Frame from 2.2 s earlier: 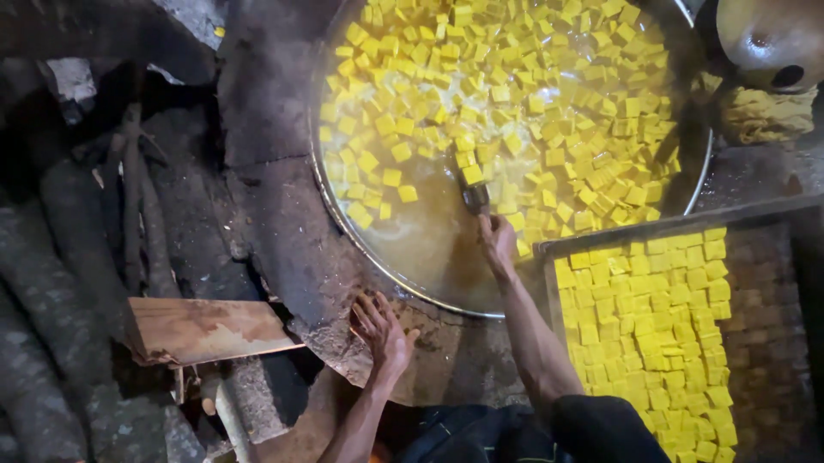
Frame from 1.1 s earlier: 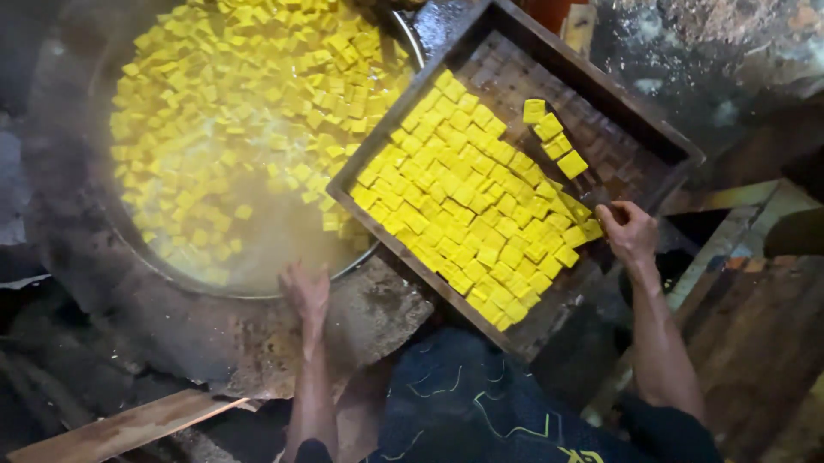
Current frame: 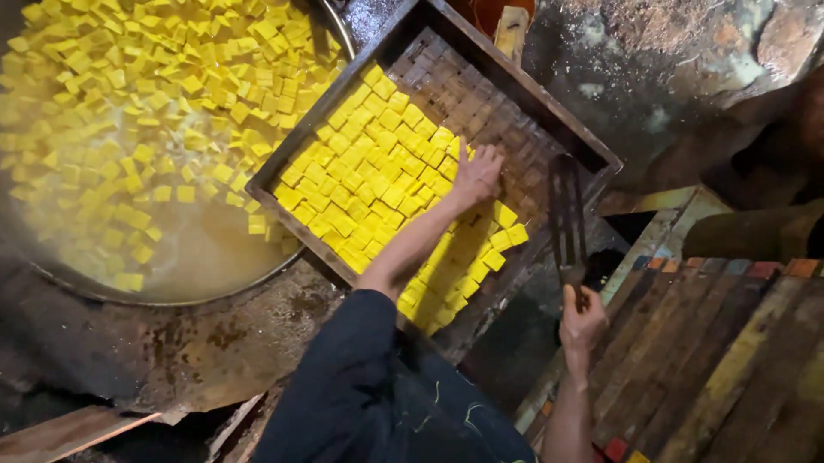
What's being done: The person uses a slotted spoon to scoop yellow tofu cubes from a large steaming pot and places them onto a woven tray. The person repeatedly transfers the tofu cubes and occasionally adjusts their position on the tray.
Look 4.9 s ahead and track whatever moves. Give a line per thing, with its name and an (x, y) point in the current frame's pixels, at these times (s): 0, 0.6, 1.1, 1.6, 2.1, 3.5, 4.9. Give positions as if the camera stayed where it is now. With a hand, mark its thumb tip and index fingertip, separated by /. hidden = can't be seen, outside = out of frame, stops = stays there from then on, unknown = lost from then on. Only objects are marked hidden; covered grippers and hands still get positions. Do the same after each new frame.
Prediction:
long dark slotted spoon: (568, 234) (583, 260) (568, 249) (364, 222) (212, 249) (501, 189) (581, 283)
scoop of yellow tofu cubes: hidden hidden hidden hidden hidden (484, 159) (498, 183)
left hand: (495, 178)/(500, 158) (456, 151)/(467, 136) (431, 181)/(436, 167) (201, 329)/(150, 337) (221, 344)/(173, 349) (233, 249)/(208, 237) (514, 213)/(537, 186)
right hand: (570, 287)/(581, 288) (577, 316)/(579, 315) (569, 295)/(569, 296) (393, 251)/(395, 248) (230, 250)/(254, 249) (519, 238)/(535, 234) (565, 337)/(575, 328)

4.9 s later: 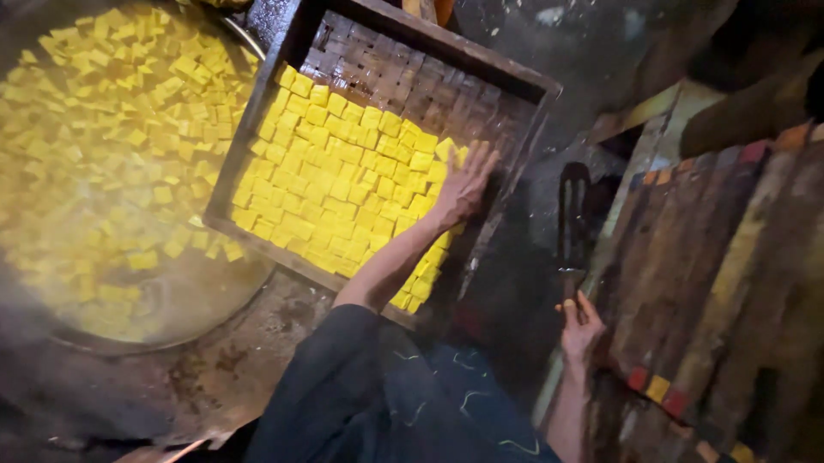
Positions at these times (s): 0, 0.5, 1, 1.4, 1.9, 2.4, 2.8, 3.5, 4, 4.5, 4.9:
long dark slotted spoon: (572, 238) (505, 210) (196, 300) (140, 288) (203, 287) (137, 280) (130, 291) (251, 165) (309, 79) (338, 84) (361, 89)
scoop of yellow tofu cubes: hidden hidden hidden hidden (186, 281) (119, 291) (101, 313) (214, 146) (274, 81) (283, 71) hidden
left hand: (479, 186)/(494, 151) (392, 219)/(388, 201) (211, 400)/(155, 415) (215, 398)/(164, 411) (207, 402)/(152, 412) (207, 400)/(150, 411) (210, 398)/(154, 406) (217, 385)/(159, 397) (182, 223)/(151, 211) (266, 66)/(265, 35) (285, 101)/(290, 73)
right hand: (567, 299)/(577, 286) (519, 260)/(515, 253) (238, 297)/(252, 288) (162, 286)/(183, 280) (226, 292)/(235, 281) (152, 280)/(161, 267) (140, 289)/(148, 280) (283, 189)/(290, 178) (349, 123)/(357, 107) (367, 134)/(370, 122) (391, 143)/(397, 131)

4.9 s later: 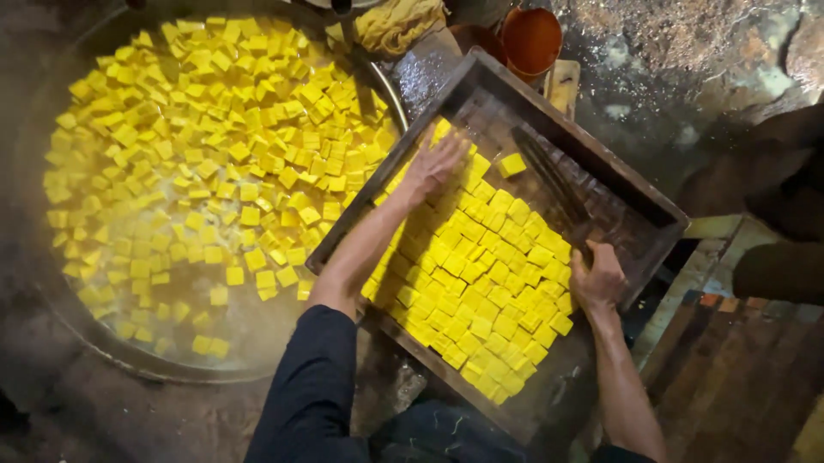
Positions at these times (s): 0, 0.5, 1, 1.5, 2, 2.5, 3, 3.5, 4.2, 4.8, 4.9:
long dark slotted spoon: (559, 190) (553, 219) (249, 307) (214, 293) (226, 316) (215, 319) (198, 283) (258, 236) (593, 203) (604, 232) (607, 238)
scoop of yellow tofu cubes: hidden hidden hidden hidden (193, 313) (184, 312) (155, 267) (218, 212) (549, 187) (521, 178) (520, 180)
left hand: (451, 164)/(471, 143) (397, 239)/(404, 224) (247, 421)/(194, 428) (264, 432)/(214, 431) (242, 442)/(192, 441) (260, 431)/(215, 432) (260, 430)/(210, 432) (263, 424)/(205, 426) (367, 247)/(352, 226) (522, 188)/(543, 171) (512, 210)/(527, 193)
right hand: (576, 253)/(588, 244) (560, 251)/(568, 243) (302, 317)/(315, 309) (228, 304)/(242, 292) (239, 322)/(254, 312) (244, 327)/(258, 323) (219, 299)/(236, 295) (320, 269)/(324, 260) (618, 256)/(633, 246) (624, 276)/(633, 263) (624, 279)/(635, 266)

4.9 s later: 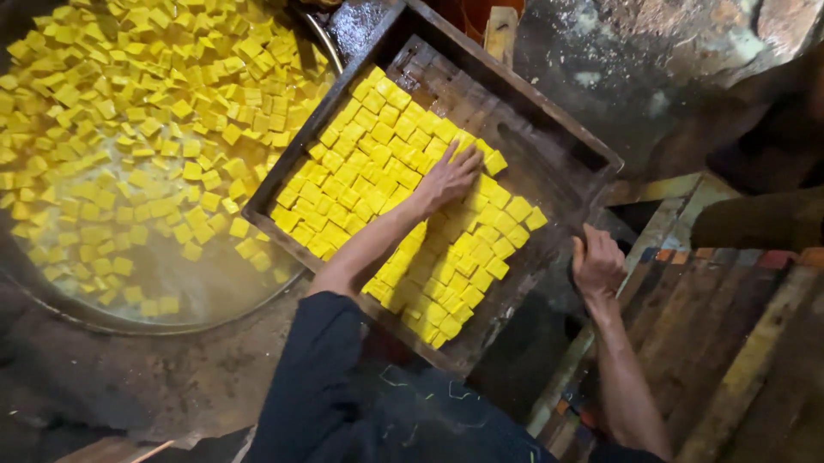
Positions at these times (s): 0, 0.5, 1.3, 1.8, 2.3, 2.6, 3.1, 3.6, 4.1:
long dark slotted spoon: (556, 199) (472, 173) (220, 285) (210, 239) (249, 269) (186, 287) (278, 213) (563, 215) (608, 192)
scoop of yellow tofu cubes: hidden hidden hidden (185, 203) (241, 266) (165, 283) (256, 201) (536, 188) (526, 195)
left hand: (466, 179)/(480, 160) (294, 284)/(277, 261) (248, 378)/(191, 385) (245, 381)/(190, 386) (249, 383)/(192, 385) (252, 383)/(197, 381) (251, 365)/(193, 366) (248, 295)/(216, 281) (498, 190)/(499, 167)
right hand: (575, 240)/(584, 226) (500, 244)/(503, 233) (244, 293)/(262, 299) (247, 271)/(252, 263) (266, 273)/(277, 260) (207, 287)/(223, 279) (332, 235)/(336, 227) (593, 252)/(607, 243) (625, 251)/(643, 249)

